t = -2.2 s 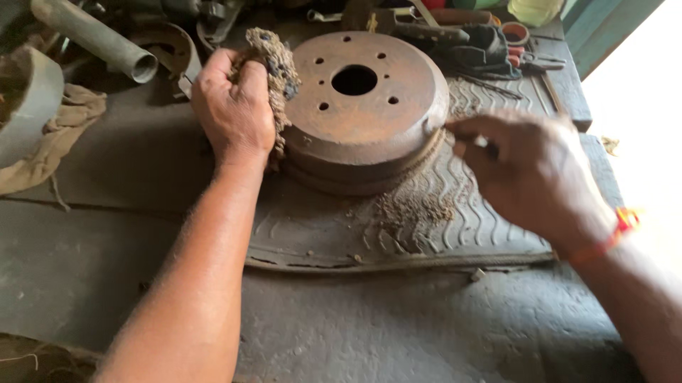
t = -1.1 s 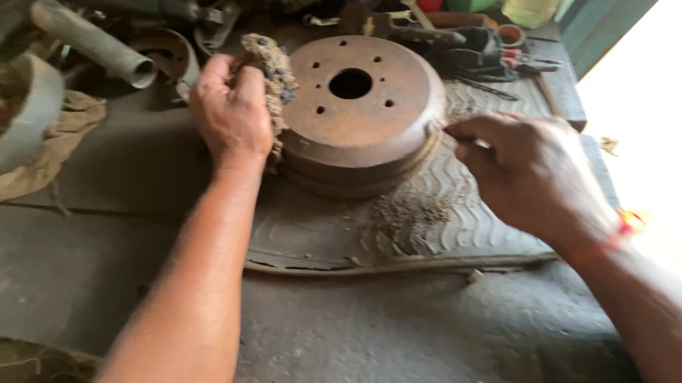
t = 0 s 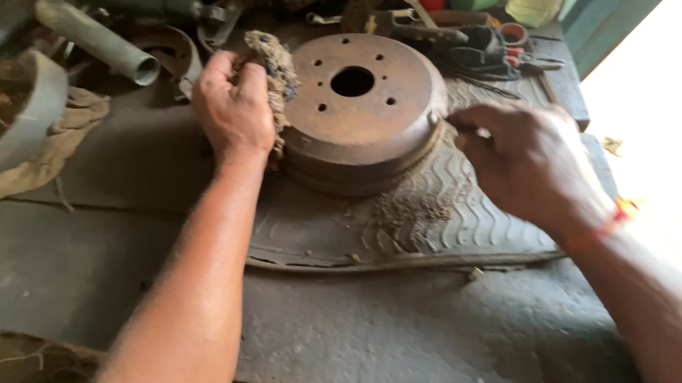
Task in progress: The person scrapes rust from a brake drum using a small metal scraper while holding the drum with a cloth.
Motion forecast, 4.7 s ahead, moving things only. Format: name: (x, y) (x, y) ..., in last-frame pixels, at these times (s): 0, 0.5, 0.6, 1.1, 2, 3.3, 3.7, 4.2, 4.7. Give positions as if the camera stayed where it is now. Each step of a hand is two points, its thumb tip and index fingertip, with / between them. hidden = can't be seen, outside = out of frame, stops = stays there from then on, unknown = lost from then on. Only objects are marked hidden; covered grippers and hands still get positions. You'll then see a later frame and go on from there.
frayed brown and blue rag: (274, 78) (279, 77) (277, 79) (280, 76) (282, 102) (268, 106) stops
flat metal scraper: (441, 118) (436, 108) (415, 134) (446, 104) (460, 101) (442, 140) (445, 124) (441, 120) (426, 143)
left hand: (250, 62)/(254, 58) (253, 63)/(256, 57) (250, 62)/(253, 58) (254, 58)/(258, 59) (411, 167)/(397, 77) (403, 190)/(406, 54) (399, 188)/(402, 53) (397, 184)/(400, 47) (407, 184)/(398, 43)
right hand: (457, 133)/(452, 117) (451, 133)/(443, 118) (439, 147)/(430, 129) (463, 121)/(459, 103) (477, 117)/(474, 96) (464, 153)/(457, 142) (461, 146)/(457, 134) (462, 145)/(454, 133) (451, 146)/(439, 137)

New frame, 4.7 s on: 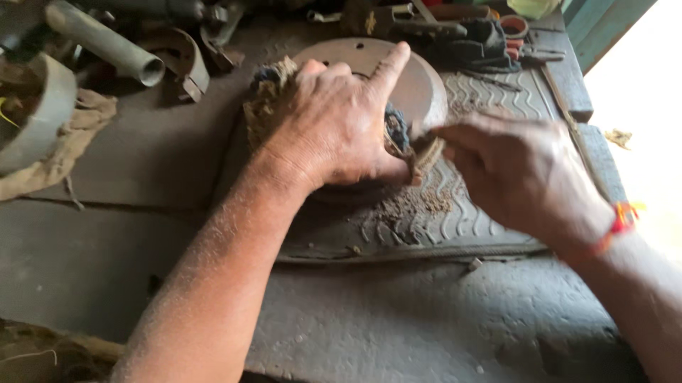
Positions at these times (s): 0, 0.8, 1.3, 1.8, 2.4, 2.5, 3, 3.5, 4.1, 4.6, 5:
rusty brake drum: (361, 115) (355, 115) (351, 111) (348, 116) (353, 117) (350, 115) (350, 114) (351, 117) (351, 88) stops
frayed brown and blue rag: (270, 101) (264, 101) (259, 95) (260, 99) (263, 101) (258, 100) (258, 98) (270, 119) (254, 76) stops
flat metal scraper: (424, 134) (438, 121) (441, 110) (434, 99) (436, 102) (428, 116) (413, 113) (449, 94) (437, 112) (423, 116) (434, 99)
left hand: (406, 175)/(395, 37) (399, 175)/(391, 35) (395, 175)/(385, 38) (397, 180)/(383, 38) (394, 178)/(385, 37) (396, 175)/(385, 33) (393, 173)/(386, 37) (416, 173)/(388, 52) (396, 163)/(378, 38) (391, 160)/(370, 36) (392, 160)/(371, 35)
right hand: (448, 137)/(436, 129) (457, 131)/(453, 118) (457, 126)/(451, 113) (452, 113)/(448, 102) (451, 119)/(446, 105) (446, 126)/(442, 111) (438, 132)/(429, 118) (467, 111)/(469, 94) (456, 129)/(447, 115) (444, 132)/(434, 120) (450, 120)/(447, 106)

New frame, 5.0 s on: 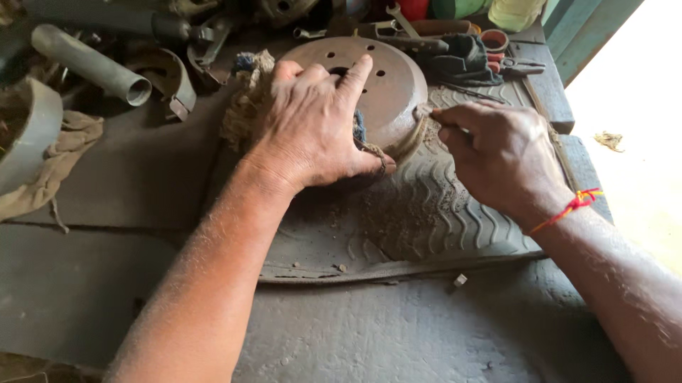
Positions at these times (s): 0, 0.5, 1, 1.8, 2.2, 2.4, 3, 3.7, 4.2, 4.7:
rusty brake drum: (344, 105) (348, 104) (358, 118) (352, 119) (353, 119) (350, 117) (356, 116) (351, 117) (356, 121) (358, 120)
frayed brown and blue rag: (247, 98) (261, 101) (257, 106) (256, 106) (255, 107) (252, 103) (259, 105) (254, 104) (342, 131) (347, 123)
flat metal scraper: (425, 113) (429, 109) (411, 142) (432, 131) (419, 144) (415, 149) (404, 165) (397, 167) (410, 164) (442, 128)
left hand: (387, 173)/(362, 53) (399, 157)/(370, 73) (394, 183)/(377, 52) (392, 190)/(373, 51) (391, 187)/(372, 50) (392, 184)/(372, 50) (402, 189)/(374, 47) (389, 185)/(375, 54) (364, 197)/(356, 100) (379, 172)/(350, 104)
right hand: (442, 133)/(438, 120) (440, 132)/(434, 114) (432, 154)/(423, 139) (446, 148)/(436, 138) (446, 153)/(436, 142) (442, 168)/(433, 156) (427, 179)/(416, 165) (428, 177)/(416, 162) (431, 180)/(414, 162) (454, 149)/(443, 135)

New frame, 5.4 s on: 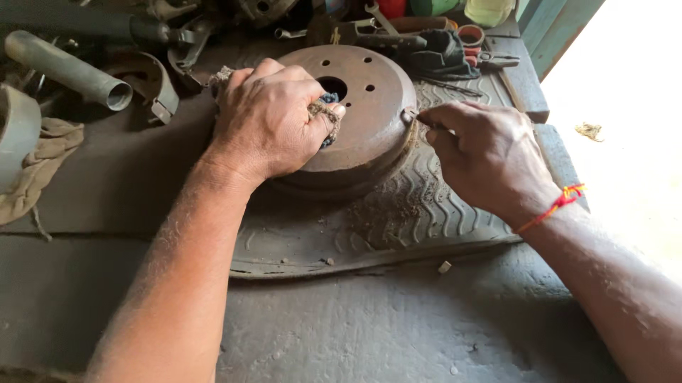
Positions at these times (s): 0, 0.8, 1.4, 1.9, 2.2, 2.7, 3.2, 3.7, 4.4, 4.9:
rusty brake drum: (332, 119) (334, 113) (332, 115) (336, 115) (336, 118) (339, 114) (339, 112) (333, 107) (322, 100) (324, 97)
frayed brown and blue rag: (323, 113) (327, 107) (329, 108) (332, 107) (332, 107) (332, 91) (261, 117) (246, 97) (227, 84) (230, 90)
flat metal scraper: (412, 116) (418, 95) (411, 93) (389, 118) (386, 123) (438, 83) (439, 80) (429, 121) (398, 105) (365, 123)
left hand: (332, 111)/(324, 99) (326, 108)/(322, 101) (330, 107)/(323, 100) (328, 109)/(317, 113) (330, 104)/(320, 107) (325, 87)/(315, 96) (397, 156)/(371, 47) (378, 170)/(374, 48) (353, 171)/(325, 36) (353, 163)/(335, 37)
right hand: (432, 129)/(427, 116) (434, 112)/(427, 100) (425, 109)/(420, 95) (411, 129)/(403, 115) (410, 129)/(401, 115) (444, 99)/(447, 85) (451, 99)/(448, 79) (442, 126)/(440, 105) (400, 120)/(402, 113) (380, 134)/(376, 127)

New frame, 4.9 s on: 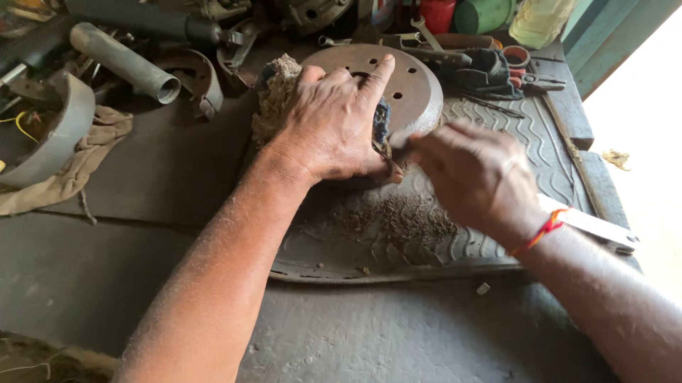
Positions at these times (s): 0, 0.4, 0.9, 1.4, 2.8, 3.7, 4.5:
frayed brown and blue rag: (276, 99) (278, 102) (274, 97) (272, 93) (269, 90) (347, 127) (347, 123)
flat metal scraper: (403, 139) (441, 131) (429, 132) (406, 143) (390, 160) (403, 144) (384, 159)
left hand: (385, 177)/(379, 56) (391, 186)/(381, 57) (385, 187)/(380, 60) (370, 184)/(372, 82) (369, 178)/(373, 92) (351, 183)/(355, 93) (354, 182)/(356, 90)
right hand: (417, 151)/(413, 144) (441, 147)/(445, 140) (434, 150)/(436, 142) (418, 159)/(421, 148) (407, 170)/(408, 155) (407, 163)/(411, 148) (396, 174)/(401, 160)

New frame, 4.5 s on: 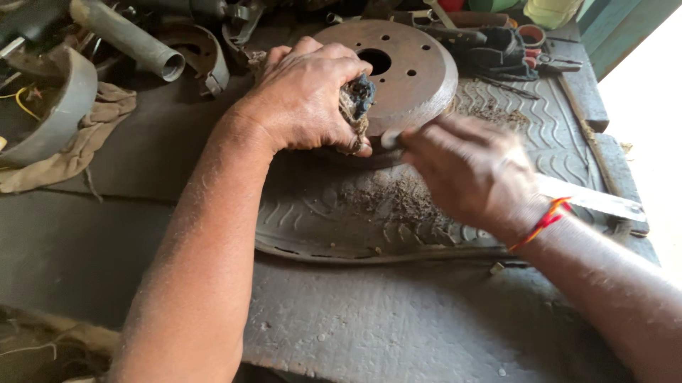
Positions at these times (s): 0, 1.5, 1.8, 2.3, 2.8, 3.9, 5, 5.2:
rusty brake drum: (374, 90) (377, 87) (377, 86) (371, 86) (368, 90) (375, 91) (380, 105) (382, 98)
frayed brown and blue rag: (356, 102) (355, 103) (356, 104) (358, 100) (265, 81) (272, 81) (280, 86) (279, 76)
flat metal scraper: (394, 138) (410, 118) (418, 106) (412, 114) (428, 116) (451, 100) (423, 138) (448, 111)
left hand: (362, 163)/(366, 68) (365, 160)/(368, 66) (364, 163)/(366, 70) (382, 166)/(368, 71) (395, 168)/(370, 71) (404, 159)/(372, 75) (389, 168)/(413, 45) (407, 174)/(411, 32)
right hand: (406, 154)/(412, 139) (429, 136)/(429, 114) (440, 129)/(433, 102) (438, 135)/(426, 112) (451, 138)/(439, 120) (469, 112)/(466, 102) (457, 146)/(446, 131) (470, 128)/(460, 113)

